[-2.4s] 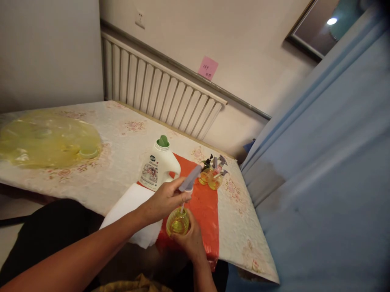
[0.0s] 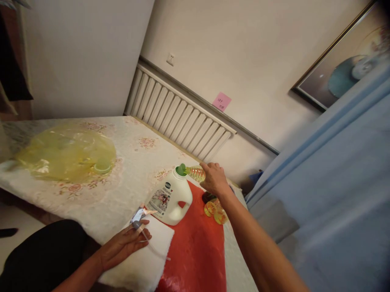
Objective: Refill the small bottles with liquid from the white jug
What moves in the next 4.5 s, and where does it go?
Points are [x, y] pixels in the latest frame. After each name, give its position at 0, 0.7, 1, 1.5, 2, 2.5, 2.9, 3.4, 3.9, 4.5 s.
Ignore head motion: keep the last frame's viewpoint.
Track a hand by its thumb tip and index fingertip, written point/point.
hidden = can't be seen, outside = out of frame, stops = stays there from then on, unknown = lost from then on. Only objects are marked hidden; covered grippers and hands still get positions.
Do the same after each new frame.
ribbed clear amber spray bottle: [197, 174] [197, 172] [198, 171] [196, 168] [195, 167] [199, 183] [200, 229] [201, 242] [193, 248] [194, 252]
gray spray head with pink trigger: [139, 218] [138, 219] [138, 218] [138, 218] [137, 218] [139, 214] [150, 188] [173, 201] [189, 219] [190, 223]
left hand: [140, 231]/[147, 222] [140, 231]/[147, 222] [140, 231]/[147, 222] [140, 231]/[147, 222] [140, 230]/[147, 222] [143, 226]/[149, 218] [158, 202]/[161, 193] [183, 216]/[184, 208] [198, 234]/[196, 224] [197, 242]/[198, 230]
right hand: [205, 180]/[200, 165] [207, 176]/[200, 163] [208, 173]/[200, 161] [207, 170]/[198, 160] [203, 169]/[196, 158] [202, 191]/[200, 174] [202, 237]/[203, 215] [203, 254]/[205, 227] [189, 263]/[196, 234] [188, 268]/[197, 235]

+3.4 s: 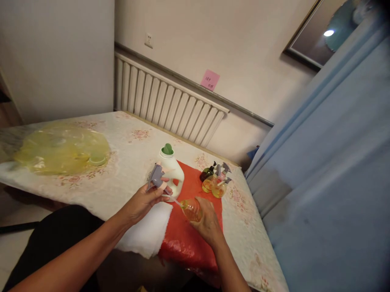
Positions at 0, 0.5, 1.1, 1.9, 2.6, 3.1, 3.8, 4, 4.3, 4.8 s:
ribbed clear amber spray bottle: [192, 210] [184, 215] [185, 218] [182, 222] [182, 220] [183, 219] [183, 222] stops
gray spray head with pink trigger: [156, 176] [174, 190] [175, 193] [175, 195] [184, 189] [183, 189] [183, 193] [182, 193] stops
left hand: [165, 187]/[168, 181] [181, 201]/[183, 195] [182, 207]/[185, 199] [180, 210]/[183, 203] [186, 204]/[193, 193] [187, 200]/[191, 197] [186, 203]/[187, 201] [184, 203]/[186, 201] [182, 203]/[182, 205] [182, 203]/[183, 202]
right hand: [195, 219]/[194, 198] [181, 226]/[186, 203] [180, 231]/[187, 204] [176, 234]/[181, 208] [176, 230]/[184, 203] [177, 231]/[184, 205] [176, 233]/[182, 207] [175, 235]/[181, 208] [175, 233]/[181, 211] [174, 232]/[183, 209]

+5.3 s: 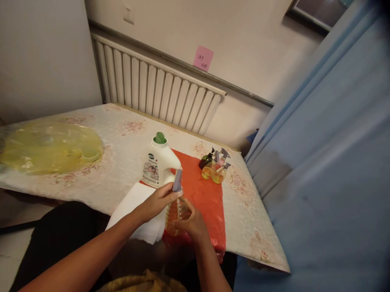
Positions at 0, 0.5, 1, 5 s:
ribbed clear amber spray bottle: [177, 216] [178, 217] [180, 214] [170, 142]
gray spray head with pink trigger: [177, 181] [182, 181] [184, 183] [171, 134]
left hand: [181, 192]/[183, 192] [183, 192]/[185, 181] [185, 191]/[189, 180] [155, 199]/[155, 195]
right hand: [171, 224]/[175, 200] [172, 224]/[176, 201] [173, 222]/[177, 199] [202, 168]/[214, 169]

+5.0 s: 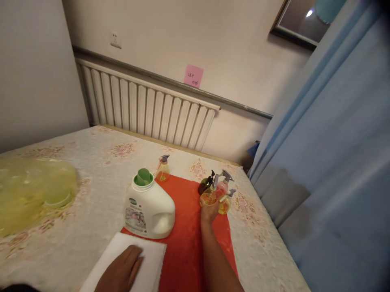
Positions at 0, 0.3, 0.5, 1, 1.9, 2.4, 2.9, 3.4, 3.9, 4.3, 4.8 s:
ribbed clear yellow spray bottle: [209, 199] [207, 199] [204, 203] [184, 262] outside outside outside outside [172, 248] [162, 194] [154, 186]
gray spray head with pale green trigger: [216, 181] [214, 182] [212, 183] [201, 219] outside outside hidden hidden outside outside outside
left hand: [142, 259]/[143, 251] [142, 260]/[143, 251] [142, 259]/[142, 253] [153, 248]/[156, 244] outside/[181, 275] [174, 291]/[173, 277] [164, 278]/[167, 263] [117, 256]/[129, 230] [114, 263]/[126, 248] [113, 267]/[126, 254] [111, 270]/[125, 256]
right hand: [204, 197]/[217, 196] [202, 197]/[211, 193] [199, 200]/[210, 197] [185, 253]/[190, 226] outside/[161, 291] outside/[167, 281] unknown

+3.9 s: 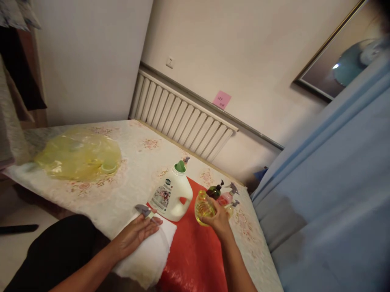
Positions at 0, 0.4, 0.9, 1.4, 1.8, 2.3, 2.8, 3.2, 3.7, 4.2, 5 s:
ribbed clear yellow spray bottle: [205, 208] [201, 179] [198, 172] [197, 170] [197, 169] [197, 168] [196, 167] [195, 164] [193, 162] [197, 173] [202, 229]
gray spray head with pale green trigger: [144, 211] [144, 215] [144, 215] [144, 215] [144, 215] [144, 215] [143, 215] [143, 215] [143, 216] [145, 210] [170, 181]
left hand: [153, 216]/[157, 212] [150, 221]/[155, 217] [149, 221]/[155, 218] [149, 222]/[154, 218] [149, 222]/[154, 218] [149, 222]/[154, 218] [149, 222]/[154, 218] [149, 223]/[154, 218] [149, 223]/[153, 218] [151, 217]/[157, 213] [184, 192]/[183, 183]
right hand: [200, 217]/[204, 198] [200, 186]/[203, 169] [201, 179]/[200, 164] [204, 176]/[201, 163] [206, 175]/[201, 163] [206, 172]/[201, 161] [206, 169]/[200, 158] [206, 166]/[199, 155] [204, 165]/[196, 154] [201, 181]/[200, 166] [199, 243]/[205, 217]

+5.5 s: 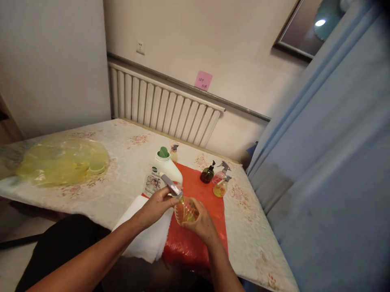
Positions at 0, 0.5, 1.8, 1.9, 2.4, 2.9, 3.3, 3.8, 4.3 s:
ribbed clear yellow spray bottle: [188, 210] [183, 216] [179, 220] [179, 220] [178, 220] [178, 220] [178, 220] [178, 220] [181, 220]
gray spray head with pale green trigger: [171, 186] [174, 187] [179, 183] [180, 183] [180, 183] [181, 184] [181, 183] [182, 184] [184, 186]

